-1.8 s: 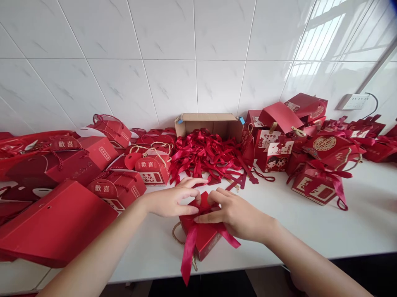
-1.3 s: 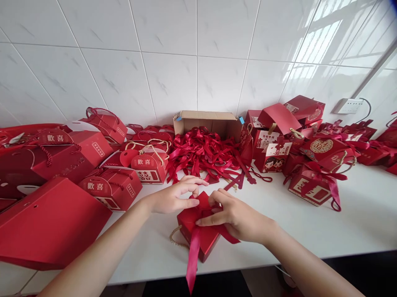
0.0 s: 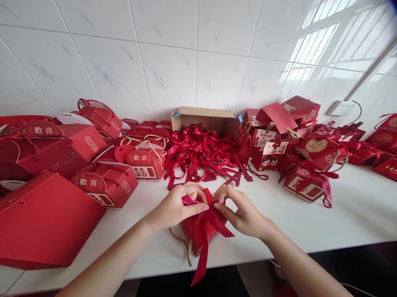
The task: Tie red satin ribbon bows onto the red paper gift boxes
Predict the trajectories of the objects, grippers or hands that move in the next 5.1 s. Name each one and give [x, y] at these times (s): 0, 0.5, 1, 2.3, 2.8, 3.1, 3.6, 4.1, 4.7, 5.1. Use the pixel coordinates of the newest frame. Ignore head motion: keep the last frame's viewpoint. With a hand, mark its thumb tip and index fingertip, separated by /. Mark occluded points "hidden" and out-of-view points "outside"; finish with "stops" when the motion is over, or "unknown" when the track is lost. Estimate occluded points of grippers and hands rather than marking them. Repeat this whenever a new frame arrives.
red gift box with gold emblem and rope handle: [201, 228] [204, 226] [205, 225] [206, 226] [206, 228] [206, 230] [205, 233] [205, 237] [203, 239] [198, 233]
red satin ribbon bow: [206, 213] [208, 212] [210, 211] [206, 212] [204, 215] [203, 216] [205, 216] [200, 219] [194, 221] [194, 214]
left hand: [208, 207]/[185, 204] [209, 207]/[185, 204] [210, 209]/[185, 205] [210, 213]/[206, 207] [210, 211]/[187, 208] [211, 212]/[187, 208] [209, 222]/[196, 215] [203, 207]/[187, 213] [202, 199]/[192, 209] [198, 192]/[187, 202]
right hand: [219, 205]/[220, 207] [219, 201]/[230, 201] [222, 199]/[235, 201] [236, 185]/[222, 196] [219, 198]/[221, 206] [221, 195]/[224, 205] [224, 195]/[225, 205] [206, 215]/[206, 216] [205, 220]/[209, 225] [210, 209]/[206, 203]

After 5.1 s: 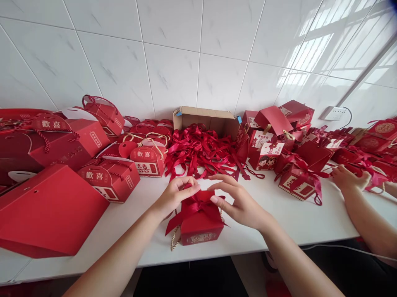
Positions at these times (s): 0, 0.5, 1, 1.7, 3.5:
red gift box with gold emblem and rope handle: [201, 223] [201, 220] [204, 217] [316, 146] [310, 150]
left hand: [201, 186]/[190, 195] [186, 170]/[193, 186] [180, 165]/[187, 169] [191, 173]/[190, 173] unknown
right hand: [212, 201]/[208, 196] [202, 204]/[202, 203] [208, 203]/[206, 205] [329, 121]/[333, 124] [217, 179]/[210, 166]

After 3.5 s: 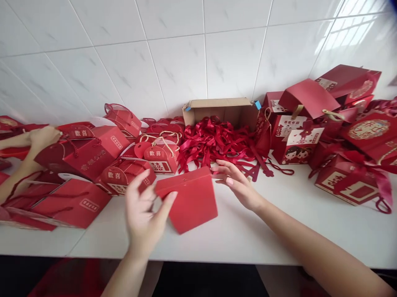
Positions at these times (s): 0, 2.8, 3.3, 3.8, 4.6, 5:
small gold rivet: hidden hidden hidden [236, 141] [219, 141] [216, 143]
right hand: [224, 179]/[218, 163] [261, 154]/[259, 155] [268, 146]/[267, 146] [239, 147]/[241, 144] [222, 151]/[217, 137] [219, 151]/[213, 138]

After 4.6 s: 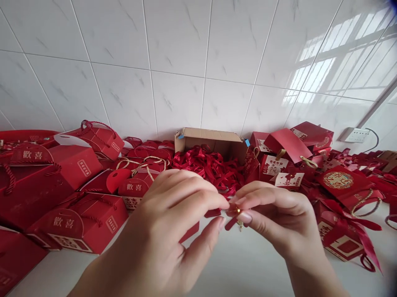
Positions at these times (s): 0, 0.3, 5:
left hand: [212, 219]/[227, 218] [213, 215]/[226, 223] [182, 206]/[179, 200]
right hand: [237, 222]/[239, 212] [234, 222]/[233, 212] [222, 207]/[225, 204]

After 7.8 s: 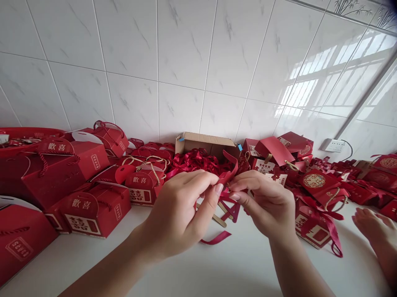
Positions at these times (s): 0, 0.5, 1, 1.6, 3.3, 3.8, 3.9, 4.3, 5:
plain red tapered paper gift box: hidden hidden hidden hidden [154, 182] [207, 180] [211, 179] [209, 191] [217, 193]
small gold rivet: [228, 191] hidden hidden hidden hidden hidden hidden hidden [226, 178]
red handle strap: [230, 169] [231, 171] [228, 189] [218, 212] [259, 154] [233, 180] [224, 187] [225, 189] [229, 192]
left hand: [217, 187]/[219, 198] [215, 188]/[218, 196] [213, 193]/[213, 204] [213, 201]/[217, 207] [154, 157]/[136, 121] [206, 159]/[177, 121] [210, 162]/[180, 126] [207, 168]/[207, 164] [214, 180]/[221, 179]
right hand: [230, 195]/[229, 194] [228, 192]/[224, 192] [222, 192]/[224, 182] [229, 208]/[222, 215] [259, 155]/[262, 157] [240, 170]/[240, 170] [225, 178]/[226, 178] unknown

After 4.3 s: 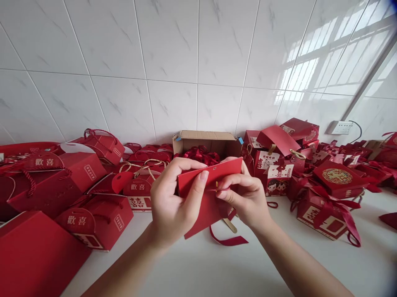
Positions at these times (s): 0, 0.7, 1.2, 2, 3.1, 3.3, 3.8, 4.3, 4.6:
plain red tapered paper gift box: [208, 198] [217, 201] [217, 195] [215, 196] [215, 203] [219, 200] [223, 198] [223, 190] [223, 190]
red handle strap: [227, 193] [231, 198] [227, 178] hidden [199, 208] [201, 206] [205, 207] [207, 228] [209, 237]
left hand: [203, 173]/[202, 168] [213, 186]/[220, 185] [227, 193]/[209, 173] [204, 181]/[190, 190] [193, 198]/[206, 200] [200, 198]/[208, 198] [208, 205]/[213, 203] [208, 221]/[222, 220] [210, 214]/[233, 229]

